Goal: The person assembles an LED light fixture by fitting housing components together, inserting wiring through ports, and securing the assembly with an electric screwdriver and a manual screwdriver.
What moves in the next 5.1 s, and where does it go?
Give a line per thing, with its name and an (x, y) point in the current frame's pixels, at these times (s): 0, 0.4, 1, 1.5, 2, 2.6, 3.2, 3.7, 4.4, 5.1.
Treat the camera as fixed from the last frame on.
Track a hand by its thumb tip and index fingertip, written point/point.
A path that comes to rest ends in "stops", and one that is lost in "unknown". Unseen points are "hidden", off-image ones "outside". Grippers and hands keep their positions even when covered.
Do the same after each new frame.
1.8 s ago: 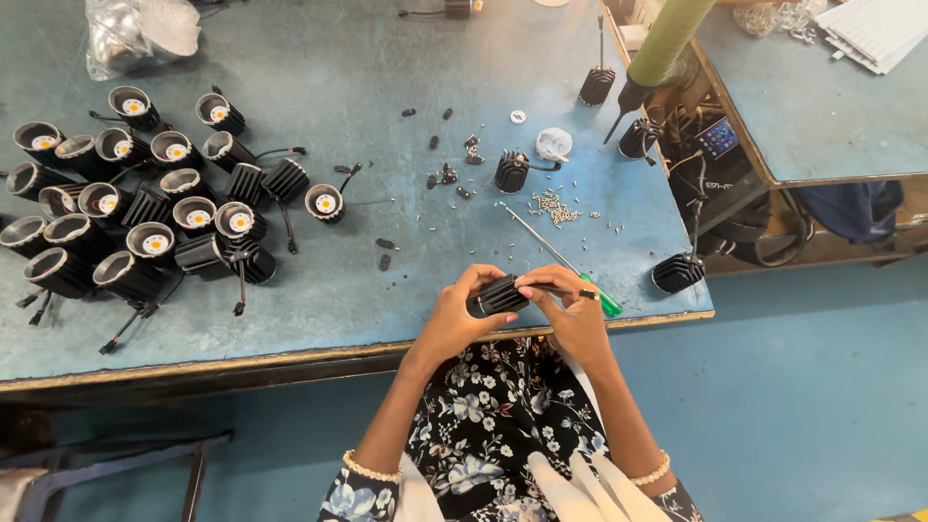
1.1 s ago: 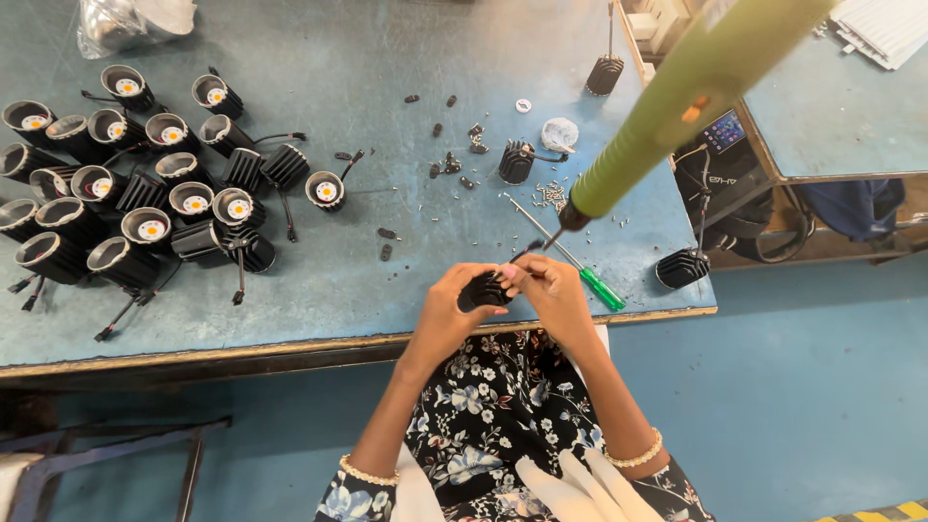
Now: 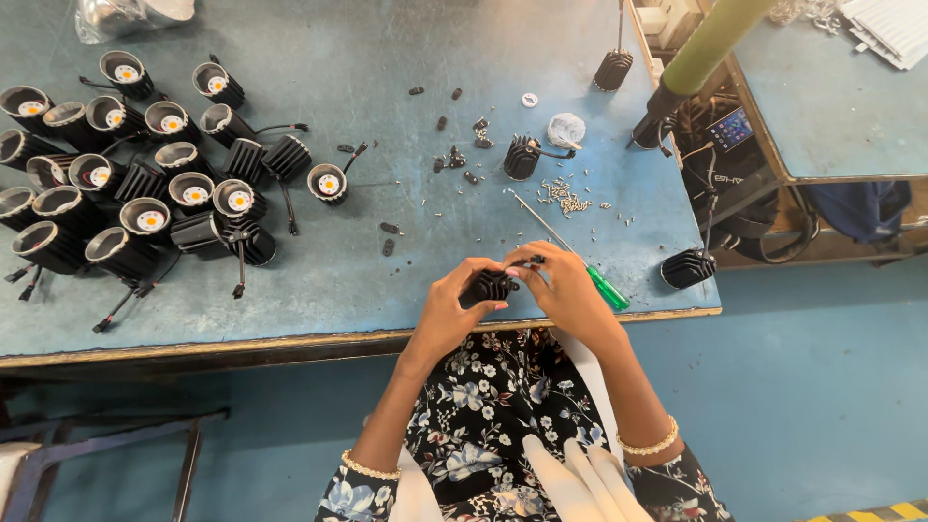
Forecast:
left hand: (507, 305)/(496, 267) (506, 305)/(493, 269) (498, 303)/(489, 270) (492, 300)/(495, 284) (494, 299)/(496, 287) (494, 301)/(494, 291) (489, 297)/(482, 302) (493, 295)/(487, 307) (486, 298)/(485, 285) (495, 300)/(493, 295)
right hand: (513, 271)/(507, 264) (511, 297)/(504, 286) (512, 323)/(499, 298) (503, 311)/(500, 298) (505, 320)/(501, 304) (512, 303)/(508, 288) (507, 295)/(508, 281) (490, 278)/(502, 275) (506, 288)/(504, 275) (506, 287)/(500, 276)

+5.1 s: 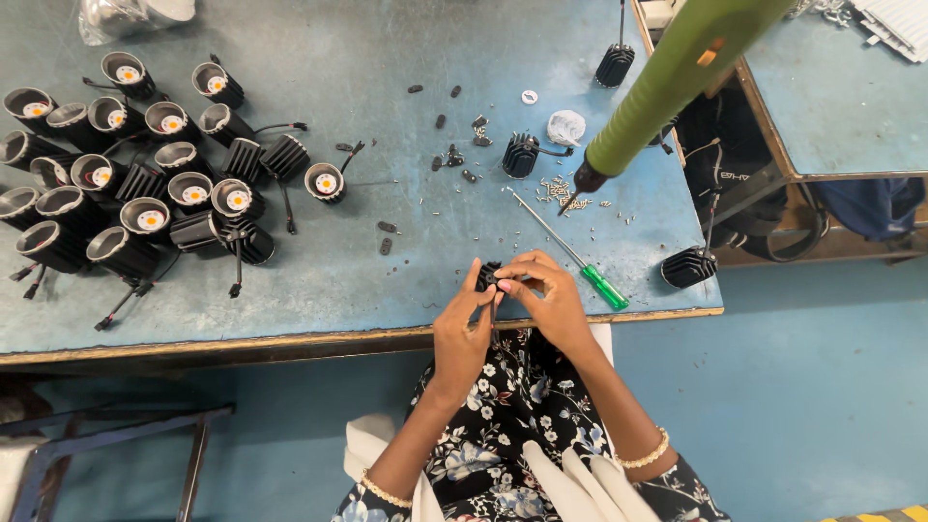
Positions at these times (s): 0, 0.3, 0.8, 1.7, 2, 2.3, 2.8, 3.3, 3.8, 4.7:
black finned LED housing with cable: (489, 280) (489, 284) (494, 283) (509, 283) (505, 285) (505, 288) (503, 288) (505, 288) (503, 284) (489, 296)
left hand: (493, 298)/(491, 294) (473, 294)/(480, 288) (487, 273)/(491, 269) (496, 287)/(498, 269) (502, 282)/(511, 258) (503, 289)/(513, 266) (502, 287)/(504, 272) (504, 286)/(502, 273) (500, 286)/(501, 264) (506, 319)/(501, 270)
right hand: (504, 285)/(498, 275) (500, 289)/(497, 281) (513, 285)/(512, 273) (529, 280)/(525, 273) (526, 277)/(522, 273) (526, 280)/(522, 274) (518, 293)/(521, 267) (517, 289)/(522, 271) (520, 285)/(521, 272) (521, 293)/(520, 278)

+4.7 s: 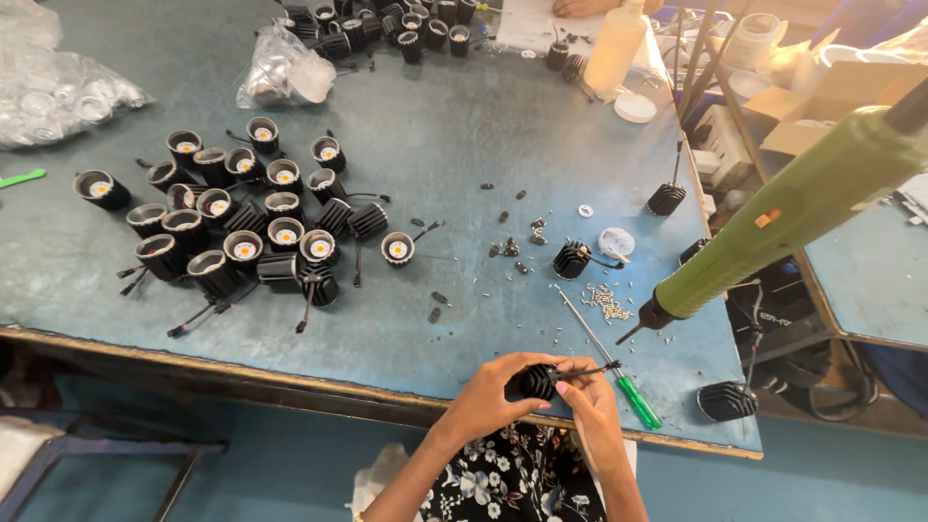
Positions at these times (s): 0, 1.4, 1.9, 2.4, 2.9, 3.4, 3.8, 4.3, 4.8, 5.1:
black finned LED housing with cable: (531, 383) (528, 377) (530, 377) (528, 379) (532, 381) (528, 380) (533, 383) (534, 384) (546, 386) (556, 376)
left hand: (547, 409)/(549, 359) (548, 401)/(549, 352) (548, 404)/(547, 352) (546, 407)/(546, 355) (552, 408)/(550, 356) (549, 406)/(545, 353) (545, 409)/(548, 356) (551, 405)/(536, 346) (544, 392)/(528, 330) (519, 387)/(480, 314)
right hand: (561, 386)/(562, 371) (558, 382)/(559, 367) (557, 382)/(557, 367) (556, 382)/(554, 365) (562, 382)/(561, 367) (558, 379)/(557, 366) (560, 384)/(559, 368) (555, 388)/(559, 373) (534, 390)/(564, 364) (555, 392)/(558, 347)

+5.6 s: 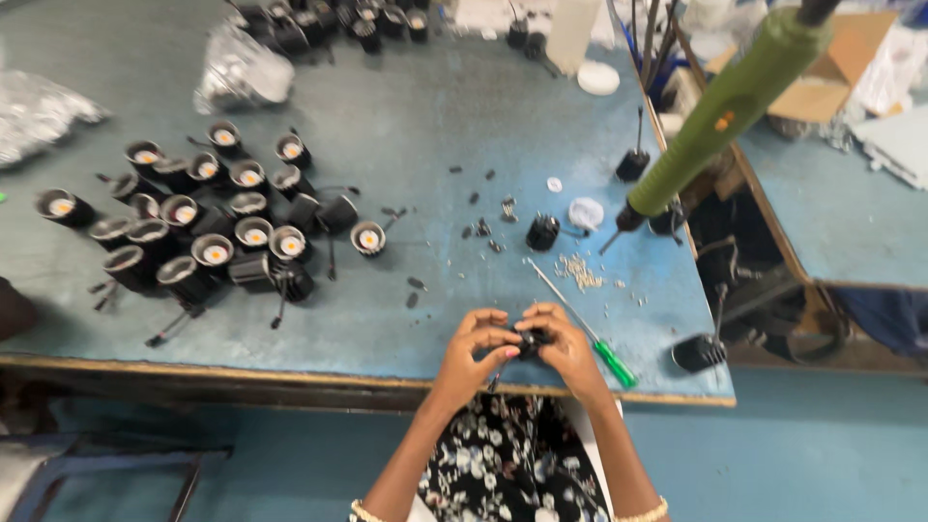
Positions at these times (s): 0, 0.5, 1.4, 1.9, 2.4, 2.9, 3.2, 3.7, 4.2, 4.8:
left hand: (513, 351)/(515, 341) (527, 363)/(514, 323) (516, 352)/(522, 330) (512, 356)/(518, 336) (512, 352)/(517, 338) (518, 342)/(511, 322) (518, 338)/(499, 316) stops
right hand: (542, 353)/(521, 328) (542, 353)/(531, 331) (532, 353)/(531, 338) (531, 351)/(531, 339) (529, 350)/(533, 339) (531, 346)/(537, 335) (534, 347)/(536, 334) (607, 327)/(604, 322) (572, 327)/(570, 318) (554, 316)/(557, 312)

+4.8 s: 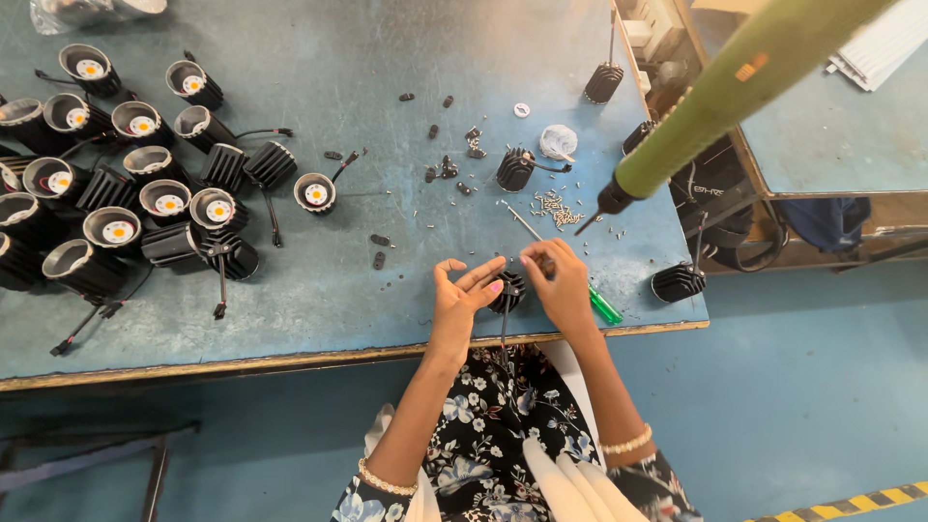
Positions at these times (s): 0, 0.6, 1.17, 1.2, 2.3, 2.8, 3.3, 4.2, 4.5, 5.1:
olive green electric screwdriver: (740, 80) (740, 80) (740, 80) (740, 80) (740, 80) (755, 131) (705, 199) (646, 200) (637, 194) (680, 183)
left hand: (495, 285)/(467, 265) (497, 286)/(470, 267) (497, 282)/(469, 266) (497, 282)/(469, 266) (535, 318)/(511, 264) (535, 321)/(529, 288) (535, 312)/(529, 287) (535, 320)/(529, 286) (533, 318)/(523, 275) (532, 317)/(520, 275)
right hand: (525, 260)/(528, 256) (515, 299)/(513, 289) (519, 309)/(512, 289) (522, 307)/(514, 287) (610, 289)/(613, 276) (774, 115)/(756, 82) (789, 209)/(670, 189) (712, 201)/(625, 185) (700, 199)/(614, 186) (755, 190)/(639, 173)

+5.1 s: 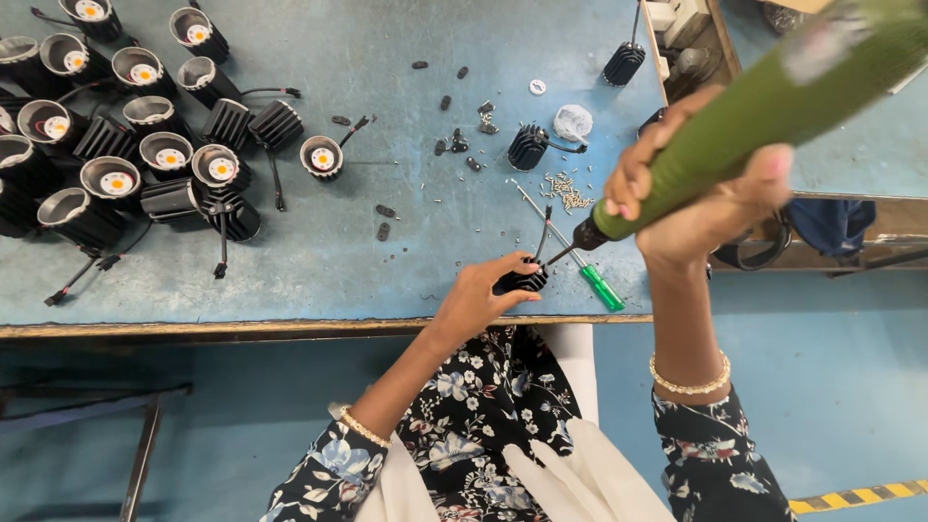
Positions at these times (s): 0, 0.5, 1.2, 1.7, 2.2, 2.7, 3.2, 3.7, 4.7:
olive green electric screwdriver: (747, 123) (720, 136) (716, 134) (698, 140) (682, 139) (724, 148) (726, 149) (731, 155) (676, 141)
right hand: (792, 162)/(667, 149) (757, 167)/(649, 155) (756, 175)/(643, 160) (659, 166)/(638, 161) (592, 154)/(608, 172) (632, 161)/(649, 169) (633, 161)/(648, 171) (638, 159)/(651, 170) (595, 158)/(614, 170)

